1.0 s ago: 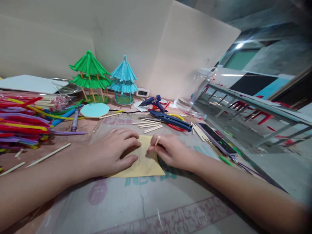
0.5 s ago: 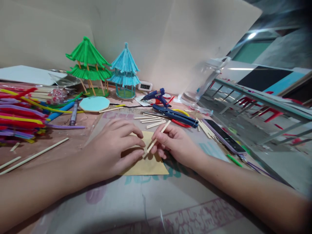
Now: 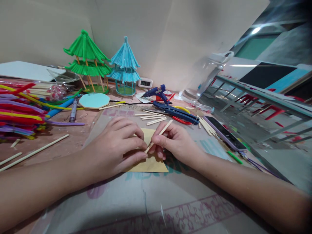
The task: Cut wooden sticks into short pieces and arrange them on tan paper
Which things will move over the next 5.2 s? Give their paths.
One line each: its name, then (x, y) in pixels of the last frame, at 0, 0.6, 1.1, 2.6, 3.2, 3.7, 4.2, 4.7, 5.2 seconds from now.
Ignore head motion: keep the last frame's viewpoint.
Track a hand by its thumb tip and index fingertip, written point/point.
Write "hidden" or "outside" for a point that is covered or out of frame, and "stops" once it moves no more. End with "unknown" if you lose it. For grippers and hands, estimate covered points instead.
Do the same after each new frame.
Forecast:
short wooden stick: (159, 136) (161, 136) (160, 138) (160, 136) (159, 136) (161, 132) (162, 152) (159, 132) (159, 134)
left hand: (146, 152)/(145, 151) (143, 149)/(144, 152) (142, 148)/(143, 151) (143, 149)/(144, 153) (146, 153)/(143, 152) (140, 144)/(144, 149) (135, 135)/(142, 138) (142, 143)/(143, 146) (143, 147)/(143, 148)
right hand: (147, 138)/(156, 140) (146, 141)/(158, 141) (147, 141)/(157, 141) (147, 141)/(156, 142) (147, 141)/(154, 142) (154, 130)/(157, 137) (156, 154)/(156, 168) (155, 133)/(153, 136) (152, 135)/(153, 139)

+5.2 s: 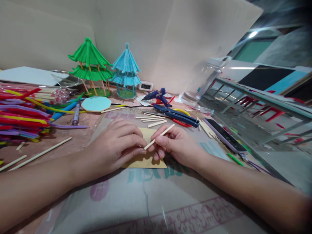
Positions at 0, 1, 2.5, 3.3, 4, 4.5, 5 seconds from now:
short wooden stick: (159, 136) (163, 130) (155, 150) (158, 141) (160, 132) (157, 151) (157, 138)
tan paper sheet: (144, 157) (146, 156) (144, 152) (145, 154) (143, 154) (143, 168) (146, 167)
left hand: (145, 149)/(144, 150) (141, 153)/(147, 151) (141, 156)/(141, 155) (141, 154)/(143, 153) (136, 155)/(145, 142) (137, 163)/(145, 152) (137, 163)/(145, 150)
right hand: (153, 138)/(154, 141) (161, 130)/(161, 134) (148, 156)/(151, 161) (151, 153)/(154, 159) (154, 134)/(155, 138) (147, 155)/(150, 163) (149, 149)/(151, 156)

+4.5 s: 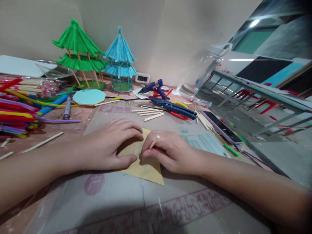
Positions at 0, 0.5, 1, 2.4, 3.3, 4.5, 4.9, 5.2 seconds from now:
short wooden stick: (154, 144) (154, 130) (153, 144) (155, 140) (153, 129) (166, 129) (165, 122) (166, 123)
tan paper sheet: (139, 161) (142, 159) (140, 160) (136, 153) (140, 151) stops
left hand: (134, 156)/(141, 145) (134, 156)/(142, 143) (134, 155)/(141, 144) (131, 143)/(140, 139) stops
right hand: (143, 148)/(146, 155) (145, 142)/(147, 149) (144, 146)/(146, 153) (145, 142)/(148, 149) (146, 135)/(147, 141) (162, 124)/(161, 136) (161, 119)/(163, 124) (165, 119)/(163, 127)

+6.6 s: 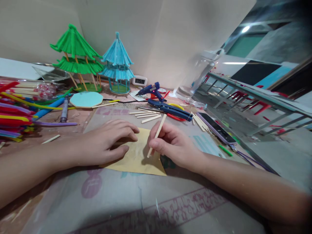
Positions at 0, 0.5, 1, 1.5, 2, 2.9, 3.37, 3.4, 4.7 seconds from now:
short wooden stick: (156, 136) (152, 138) (152, 134) (151, 132) (151, 138) (150, 130) (157, 122) (159, 120) (157, 126)
right hand: (145, 141)/(152, 143) (141, 145)/(149, 148) (142, 145)/(149, 149) (142, 143)/(150, 147) (141, 144)/(149, 148) (142, 141)/(148, 145) (146, 124)/(152, 128) (148, 122)/(153, 127) (148, 127)/(152, 130)

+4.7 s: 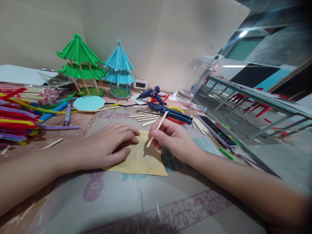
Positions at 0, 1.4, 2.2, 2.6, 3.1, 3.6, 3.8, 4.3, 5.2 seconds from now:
short wooden stick: (157, 129) (156, 133) (151, 148) (149, 153) (147, 152) (154, 133) (152, 138) (151, 139) (147, 145)
left hand: (129, 150)/(136, 146) (129, 148)/(137, 146) (130, 149)/(137, 147) (130, 150)/(140, 144) (130, 150)/(137, 146) (128, 150)/(136, 146) (129, 150)/(136, 146) (132, 156)/(137, 146) (133, 155)/(136, 147)
right hand: (148, 131)/(153, 133) (153, 128)/(151, 135) (147, 154)/(141, 131) (147, 161)/(138, 143) (146, 160)/(134, 138) (148, 133)/(147, 140) (146, 140)/(148, 146) (145, 141)/(148, 146) (144, 146)/(142, 150)

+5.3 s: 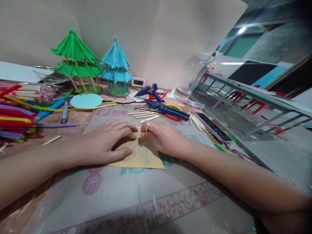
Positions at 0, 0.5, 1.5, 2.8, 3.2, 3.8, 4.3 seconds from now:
short wooden stick: (147, 128) (155, 120) (154, 125) (148, 140) (147, 144) (152, 128) (152, 126)
right hand: (144, 138)/(142, 142) (151, 117)/(151, 124) (152, 118)/(153, 127) (143, 135)/(144, 146) (142, 139)/(145, 150) (150, 124)/(150, 128) (146, 126)/(150, 130)

